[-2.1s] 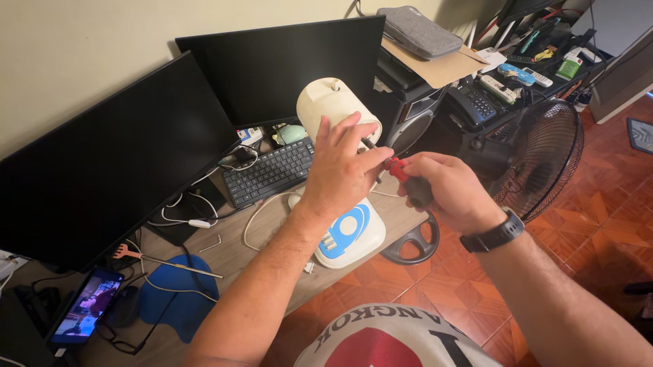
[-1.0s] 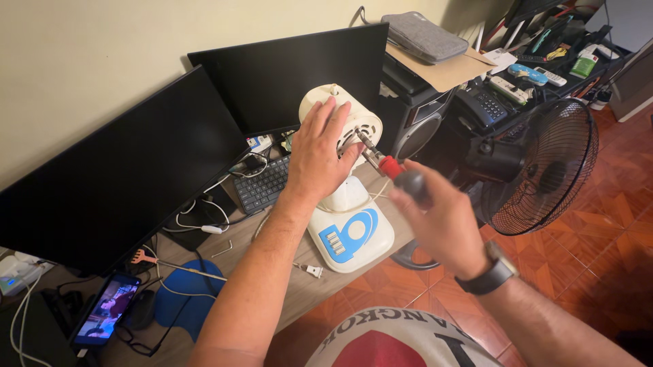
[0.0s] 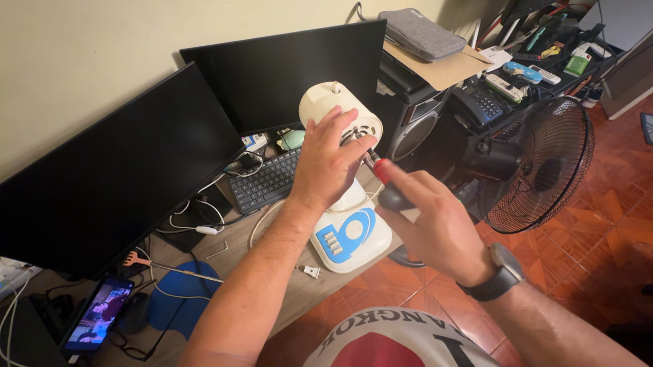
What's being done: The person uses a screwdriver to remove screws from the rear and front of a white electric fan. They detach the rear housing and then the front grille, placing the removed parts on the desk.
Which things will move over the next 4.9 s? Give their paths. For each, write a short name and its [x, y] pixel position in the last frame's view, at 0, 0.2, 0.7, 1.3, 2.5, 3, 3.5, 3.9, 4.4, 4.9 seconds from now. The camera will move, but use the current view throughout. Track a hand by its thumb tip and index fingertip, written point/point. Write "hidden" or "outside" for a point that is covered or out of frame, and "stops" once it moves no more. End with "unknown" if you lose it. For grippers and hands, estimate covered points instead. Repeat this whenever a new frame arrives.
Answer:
red and gray screwdriver: [386, 171] [388, 170] [387, 164] [393, 161] [405, 168] [391, 154] [368, 166] [368, 163] [374, 168] [382, 174]
left hand: [360, 157]/[371, 141] [363, 154]/[371, 139] [361, 150]/[369, 134] [360, 147]/[369, 132] [372, 151]/[379, 136] [360, 147]/[366, 131] [332, 157]/[337, 141] [321, 159]/[315, 143] [361, 142]/[366, 157] [364, 150]/[376, 153]
right hand: [384, 215]/[383, 168] [389, 200]/[414, 148] [414, 199]/[392, 174] [397, 192]/[402, 164] [407, 186]/[423, 168] [399, 184]/[383, 170] [374, 187]/[377, 148] [380, 195]/[362, 177] [396, 213]/[363, 190] [414, 166]/[389, 180]

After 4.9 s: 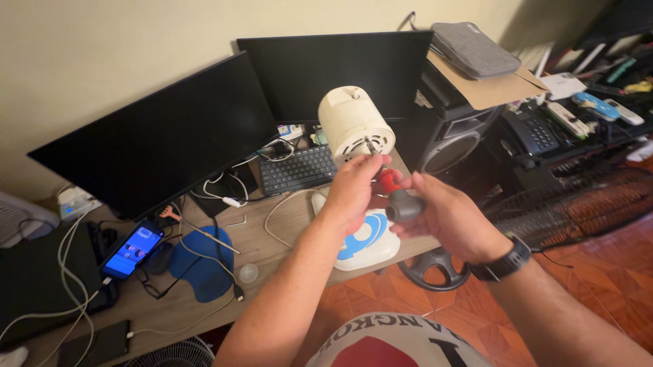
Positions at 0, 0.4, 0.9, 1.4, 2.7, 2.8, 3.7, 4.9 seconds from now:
red and gray screwdriver: [390, 181] [395, 194] [398, 185] [404, 185] hidden hidden [416, 161] [358, 179]
metal back scratcher with orange claw: [201, 231] [201, 231] [201, 231] [201, 231] [201, 231] [110, 190] [171, 256] [171, 256]
left hand: [376, 156]/[388, 161] [389, 149]/[386, 174] [382, 139]/[396, 157] [392, 140]/[402, 157] [215, 246]/[210, 231] [215, 245]/[214, 233] [232, 271]/[235, 263] [303, 200]/[307, 199]
right hand: [421, 178]/[395, 189] [396, 220]/[413, 189] [393, 224]/[407, 188] [413, 227]/[408, 192] [439, 185]/[439, 188] [432, 203]/[432, 185] [426, 191]/[423, 192] [361, 216]/[345, 183]

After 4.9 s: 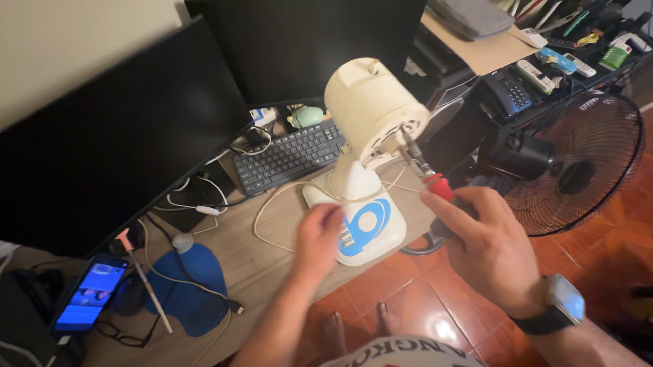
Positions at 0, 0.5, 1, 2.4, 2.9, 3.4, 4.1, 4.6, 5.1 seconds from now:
red and gray screwdriver: [439, 188] [485, 193] [503, 212] [513, 210] [512, 211] [517, 213] [508, 209] [507, 213] [501, 212]
left hand: [341, 213]/[343, 211] [463, 159]/[460, 172] [488, 157]/[475, 173] [491, 160]/[466, 182] [481, 162]/[465, 186] [481, 164]/[469, 191] [484, 166]/[467, 187] [483, 166]/[469, 191] [470, 165]/[458, 184]
right hand: [446, 232]/[426, 196] [525, 244]/[510, 192] [526, 279]/[519, 232] [542, 279]/[550, 228] [550, 277]/[553, 226] [552, 281]/[554, 232] [548, 276]/[549, 228] [548, 279]/[549, 230] [549, 272]/[544, 228]

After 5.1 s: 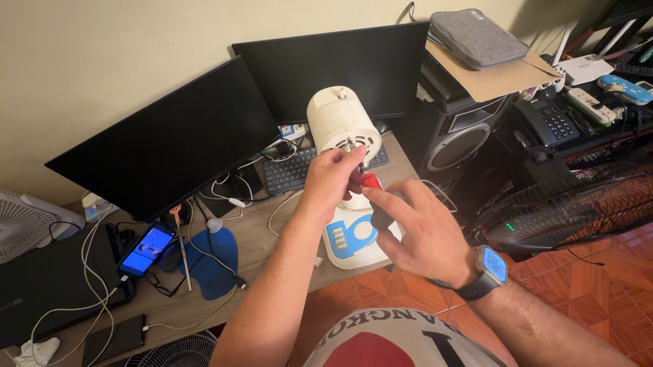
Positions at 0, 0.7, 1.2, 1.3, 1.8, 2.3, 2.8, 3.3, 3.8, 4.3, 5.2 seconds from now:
red and gray screwdriver: [369, 183] [363, 179] [369, 183] [368, 181] [365, 175] [364, 176] [359, 173] [401, 180] [397, 171] [407, 180] [408, 176]
left hand: [360, 147]/[360, 165] [351, 145]/[364, 148] [358, 147]/[370, 151] [359, 144]/[369, 149] [333, 146]/[344, 153] [319, 138]/[302, 111] [319, 138]/[303, 111] [321, 141]/[309, 117] [369, 107]/[365, 82] [383, 114]/[376, 97] [388, 113]/[381, 97]
right hand: [387, 231]/[370, 188] [392, 206]/[385, 174] [374, 208]/[401, 155] [376, 202]/[405, 152] [378, 193]/[384, 174] [378, 192]/[383, 175] [371, 190]/[378, 172] [419, 196]/[416, 184] [412, 185]/[411, 173] [422, 183]/[421, 171] [415, 182]/[422, 171]

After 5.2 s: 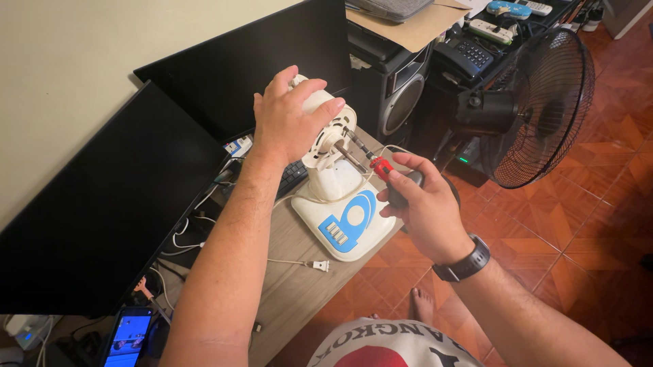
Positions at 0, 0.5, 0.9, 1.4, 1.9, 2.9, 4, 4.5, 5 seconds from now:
left hand: [339, 105]/[323, 86] [338, 105]/[320, 87] [344, 106]/[327, 87] [348, 104]/[332, 85] [346, 103]/[329, 84] [349, 100]/[334, 80] [343, 104]/[328, 81] [328, 113]/[313, 91] [326, 114]/[309, 95]
right hand: [393, 174]/[394, 157] [398, 164]/[380, 164] [409, 164]/[393, 167] [386, 186]/[389, 159] [386, 175]/[390, 160] [384, 149]/[375, 163] [356, 126]/[349, 139] [336, 140]/[344, 148] [337, 141]/[336, 144]

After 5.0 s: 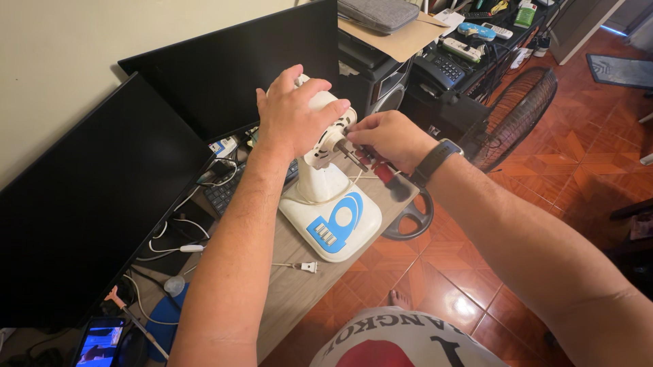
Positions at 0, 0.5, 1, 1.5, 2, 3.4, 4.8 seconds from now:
left hand: [346, 108]/[328, 89] [357, 196]/[340, 182] [410, 192]/[412, 192] [413, 183]/[413, 180] [407, 188]/[410, 180] [395, 192]/[407, 178] [395, 191]/[408, 177]
right hand: [352, 136]/[350, 139] [352, 132]/[351, 134] [362, 131]/[352, 146] [362, 125]/[353, 143] [357, 136]/[359, 144] [369, 124]/[358, 142] [369, 124]/[360, 140]

